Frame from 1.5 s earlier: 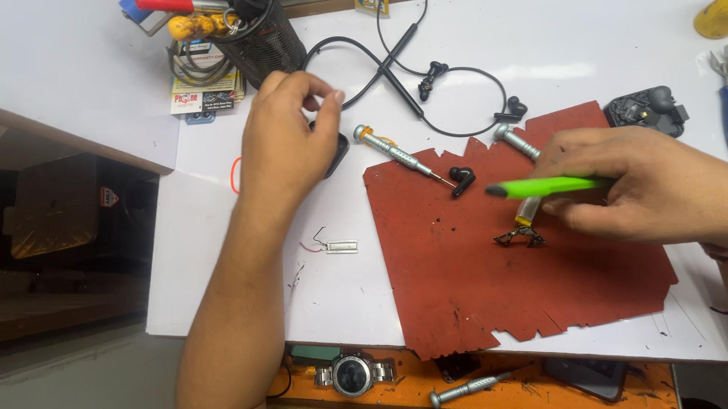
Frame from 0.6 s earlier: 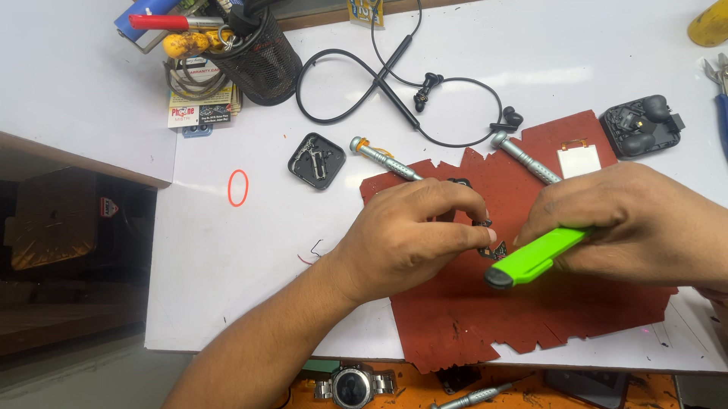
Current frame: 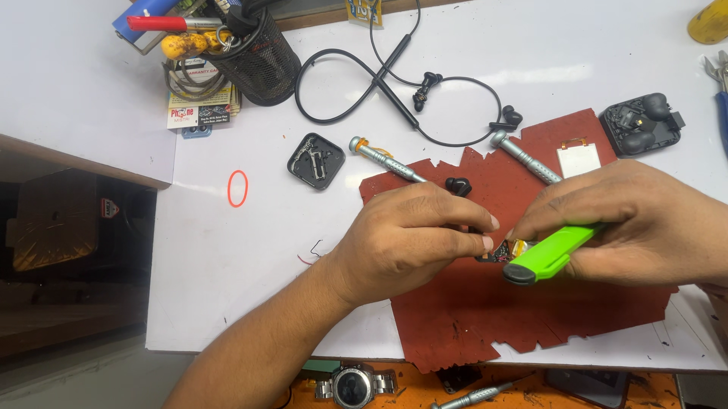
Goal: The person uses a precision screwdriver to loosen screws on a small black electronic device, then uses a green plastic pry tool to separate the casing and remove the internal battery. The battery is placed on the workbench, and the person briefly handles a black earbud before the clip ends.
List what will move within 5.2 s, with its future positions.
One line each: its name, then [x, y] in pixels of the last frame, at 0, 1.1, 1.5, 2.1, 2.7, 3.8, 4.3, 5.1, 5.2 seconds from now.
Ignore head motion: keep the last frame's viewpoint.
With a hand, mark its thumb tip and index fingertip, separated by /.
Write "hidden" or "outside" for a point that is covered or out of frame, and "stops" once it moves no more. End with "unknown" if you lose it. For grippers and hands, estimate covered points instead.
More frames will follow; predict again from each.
green utility knife: [552, 252] [519, 163] [507, 168] stops
small circuit board with silver battery: [503, 249] [465, 218] [469, 217] [485, 214] [499, 209] [497, 162] [506, 173] [608, 90] [599, 88]
left hand: [482, 247]/[484, 249] [462, 207]/[465, 199] [475, 218]/[479, 207] [482, 221]/[488, 193] [483, 222]/[505, 180] [489, 196]/[508, 139] [497, 210]/[503, 158] [395, 107]/[395, 100] [397, 122]/[396, 112]
right hand: [556, 267]/[521, 238] [553, 165]/[556, 140] [585, 121]/[587, 110] [518, 244]/[506, 215] [514, 239]/[517, 211] [510, 182]/[501, 160] [512, 214]/[505, 162] [618, 108]/[588, 83] [630, 85]/[587, 84]

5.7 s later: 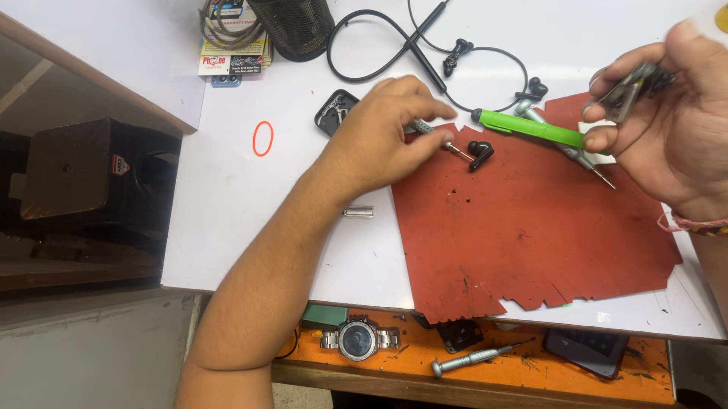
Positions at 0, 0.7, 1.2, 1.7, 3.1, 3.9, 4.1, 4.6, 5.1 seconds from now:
small circuit board with silver battery: [635, 87] [602, 88] [468, 141] [457, 121] [416, 104] [433, 135] [421, 122] [369, 89] [372, 103]
left hand: [451, 135]/[451, 116] [501, 139]/[515, 121] [459, 116]/[483, 108] [452, 104]/[468, 86] [416, 91]/[435, 72] [454, 114]/[475, 100] [435, 97]/[458, 83] [373, 45]/[392, 34] [401, 126]/[392, 107]
right hand: [691, 42]/[630, 90] [643, 64]/[586, 46] [610, 80]/[617, 52] [659, 65]/[668, 44] [700, 95]/[725, 33] [645, 145]/[634, 80] [639, 144]/[638, 76] stops

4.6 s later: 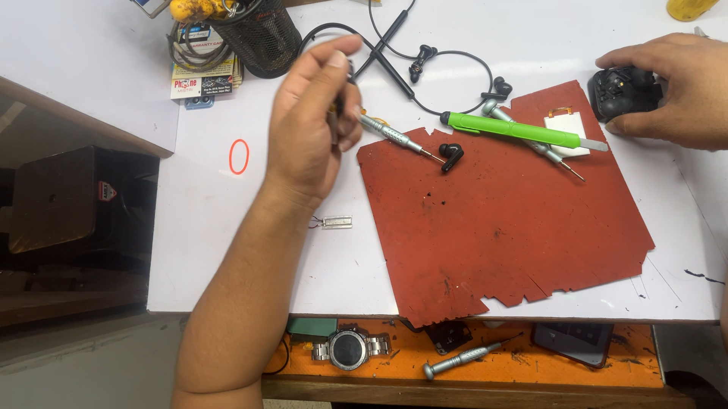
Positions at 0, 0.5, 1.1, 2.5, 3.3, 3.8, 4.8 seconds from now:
small circuit board with silver battery: [340, 100] [346, 113] [389, 136] [446, 150] [418, 139] [436, 170] [488, 235]
black wireless earbud: [450, 155] [450, 155] [450, 155] [450, 155] [529, 131] [584, 115] [477, 212]
black wireless earbud: [500, 89] [500, 89] [500, 89] [543, 107] [536, 145] [588, 92] [506, 200]
left hand: [339, 58]/[358, 45] [377, 133]/[368, 115] [420, 154]/[416, 131] [472, 155]/[465, 147] [443, 139]/[440, 133] [446, 126]/[472, 136] [500, 228]/[518, 217]
right hand: [612, 132]/[606, 66] [611, 130]/[605, 63] [613, 81]/[586, 50] [567, 93]/[544, 98] [531, 122]/[528, 141] [599, 46]/[571, 82] [671, 25]/[663, 23]

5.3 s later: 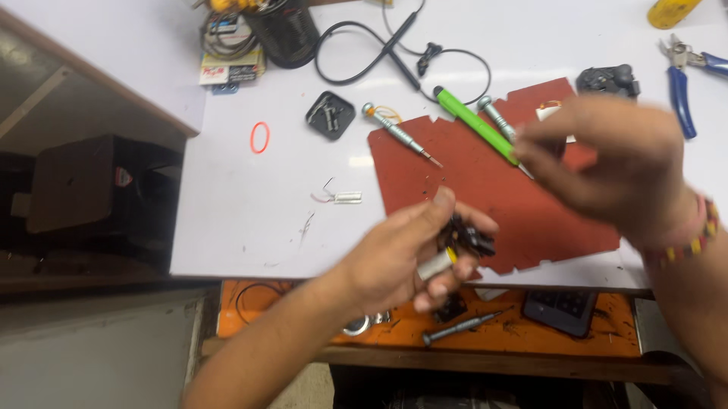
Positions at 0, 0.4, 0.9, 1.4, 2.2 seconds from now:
small circuit board with silver battery: [447, 252] [457, 360] [456, 403] outside outside
black wireless earbud: [478, 242] [463, 346] [480, 398] hidden hidden
black wireless earbud: [457, 227] [452, 292] [445, 367] hidden hidden
orange-lined wooden drawer: [427, 323] [427, 323] [427, 323] [431, 297] hidden
left hand: [439, 188]/[487, 231] [450, 305]/[489, 345] [464, 362]/[481, 391] [468, 395]/outside [457, 392]/outside
right hand: [510, 150]/[521, 141] [470, 366]/[476, 341] [504, 356]/[492, 348] [455, 337]/[456, 323] [392, 236]/[388, 227]

